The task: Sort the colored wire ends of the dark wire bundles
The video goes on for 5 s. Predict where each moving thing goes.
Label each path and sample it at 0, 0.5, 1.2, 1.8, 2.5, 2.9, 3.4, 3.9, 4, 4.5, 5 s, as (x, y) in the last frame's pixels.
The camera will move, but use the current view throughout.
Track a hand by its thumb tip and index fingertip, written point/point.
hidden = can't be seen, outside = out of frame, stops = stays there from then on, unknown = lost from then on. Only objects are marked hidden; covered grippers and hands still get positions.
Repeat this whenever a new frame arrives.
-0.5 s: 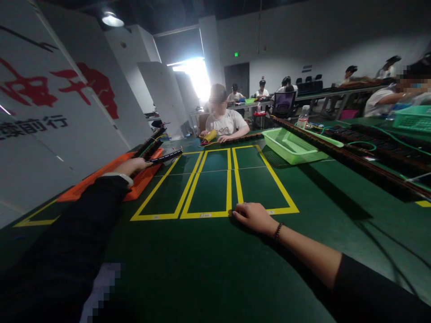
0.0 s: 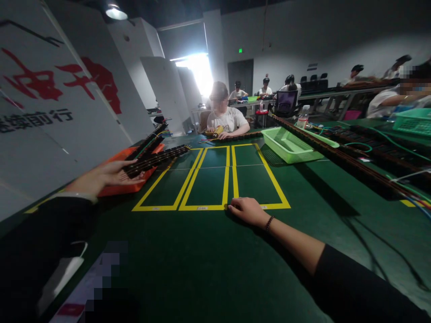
long dark wire bundle with colored wire ends: (156, 160) (176, 232) (207, 217) (180, 246) (184, 241) (181, 242) (180, 244) (178, 248) stops
left hand: (137, 163)/(143, 169) (124, 244)/(135, 246) (104, 230)/(116, 232) (247, 320)/outside (273, 270)/(286, 287) (275, 274)/(286, 275) (266, 258)/(282, 264) (253, 245)/(268, 257) (252, 245)/(267, 256) (256, 248)/(269, 245) (254, 247)/(267, 237)
right hand: (228, 207)/(232, 211) (242, 208)/(237, 187) (244, 226)/(246, 212) (229, 238)/(230, 220) (256, 248)/(253, 248) (256, 249)/(253, 250) (258, 251)/(255, 251) (257, 262)/(251, 258) (256, 266)/(251, 262) (262, 242)/(265, 242) (260, 253)/(268, 261)

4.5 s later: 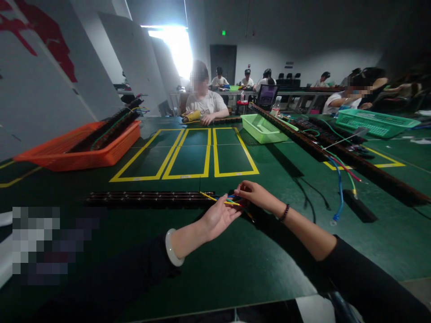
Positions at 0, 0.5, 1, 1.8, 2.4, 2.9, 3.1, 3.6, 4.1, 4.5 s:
long dark wire bundle with colored wire ends: (165, 197) (165, 197) (165, 197) (162, 198) (162, 192) (167, 187) (166, 185) (161, 186) (158, 188) (158, 185)
left hand: (230, 194)/(240, 194) (228, 192)/(239, 188) (228, 193)/(240, 189) (229, 192)/(241, 193) (225, 189)/(234, 187) (228, 190)/(232, 191) (226, 188)/(230, 188) (222, 183)/(232, 185) stops
right hand: (235, 191)/(237, 193) (232, 196)/(239, 204) (233, 202)/(231, 205) (233, 204)/(231, 201) (234, 197)/(229, 194) (237, 197)/(227, 193) (236, 196)/(226, 190) (242, 198)/(230, 193) (243, 202)/(233, 201) (243, 202)/(232, 198)

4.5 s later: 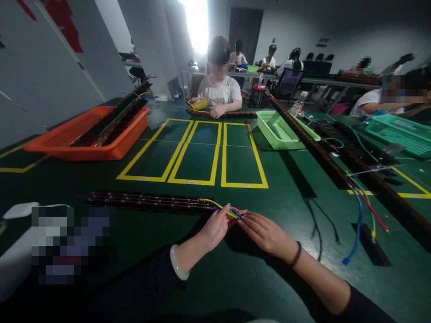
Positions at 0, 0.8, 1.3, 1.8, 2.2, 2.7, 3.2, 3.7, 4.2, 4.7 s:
left hand: (230, 205)/(237, 210) (230, 204)/(235, 210) (231, 203)/(236, 208) (228, 201)/(236, 206) (228, 203)/(237, 211) (227, 203)/(236, 212) (233, 207)/(242, 213) (242, 216)/(245, 228) (243, 218)/(245, 228) (226, 202)/(242, 212)
right hand: (249, 231)/(239, 224) (247, 205)/(238, 202) (246, 216)/(248, 208) (248, 218)/(241, 212) (247, 206)/(242, 204) (247, 217)/(243, 208) (247, 216)/(239, 210) (245, 208)/(241, 206) (222, 206)/(224, 204) (224, 206)/(228, 209)

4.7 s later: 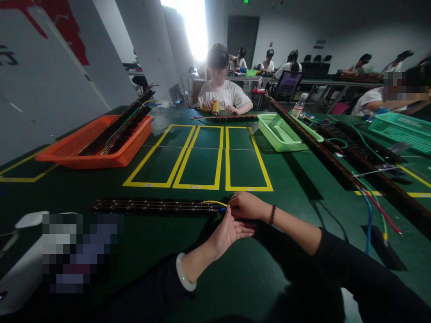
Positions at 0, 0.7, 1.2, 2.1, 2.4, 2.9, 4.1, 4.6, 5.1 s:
left hand: (233, 207)/(249, 216) (228, 206)/(237, 210) (228, 206)/(242, 203) (232, 207)/(245, 205) (231, 208)/(241, 205) (232, 209)/(239, 209) stops
right hand: (230, 210)/(234, 214) (235, 211)/(234, 208) (237, 211)/(240, 226) (237, 218)/(237, 225) (246, 217)/(237, 213) (241, 218)/(236, 212) (243, 218)/(235, 210) (250, 220)/(238, 212) (248, 222)/(238, 220)

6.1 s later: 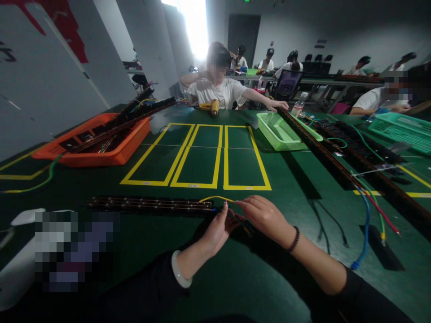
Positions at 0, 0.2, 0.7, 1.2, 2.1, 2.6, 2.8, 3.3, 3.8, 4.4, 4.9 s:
right hand: (244, 213)/(235, 205) (245, 203)/(236, 198) (243, 213)/(240, 208) (248, 232)/(238, 228) (257, 212)/(248, 204) (247, 223)/(243, 220) (244, 226)/(241, 222) (243, 204)/(239, 200) (235, 200)/(235, 199) (234, 198)/(232, 195) (246, 198)/(242, 195)

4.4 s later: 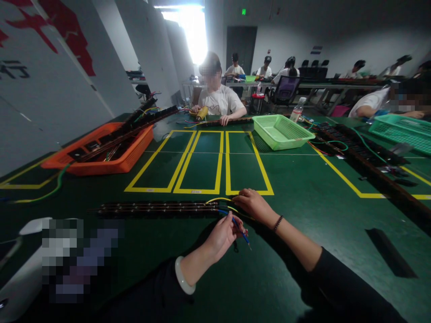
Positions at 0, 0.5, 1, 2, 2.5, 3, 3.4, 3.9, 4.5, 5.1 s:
left hand: (232, 212)/(239, 220) (232, 212)/(239, 220) (233, 211)/(240, 221) (244, 219)/(250, 234) (242, 219)/(251, 229) (229, 208)/(238, 210) (232, 210)/(236, 213) (231, 209)/(242, 205) (232, 209)/(243, 207) (232, 210)/(237, 213)
right hand: (237, 203)/(234, 200) (249, 203)/(244, 200) (249, 264)/(244, 244) (241, 216)/(237, 203) (229, 215)/(235, 212) (232, 213)/(229, 211) (233, 224)/(226, 215) (239, 215)/(244, 227) (237, 225)/(241, 229) (242, 224)/(232, 213)

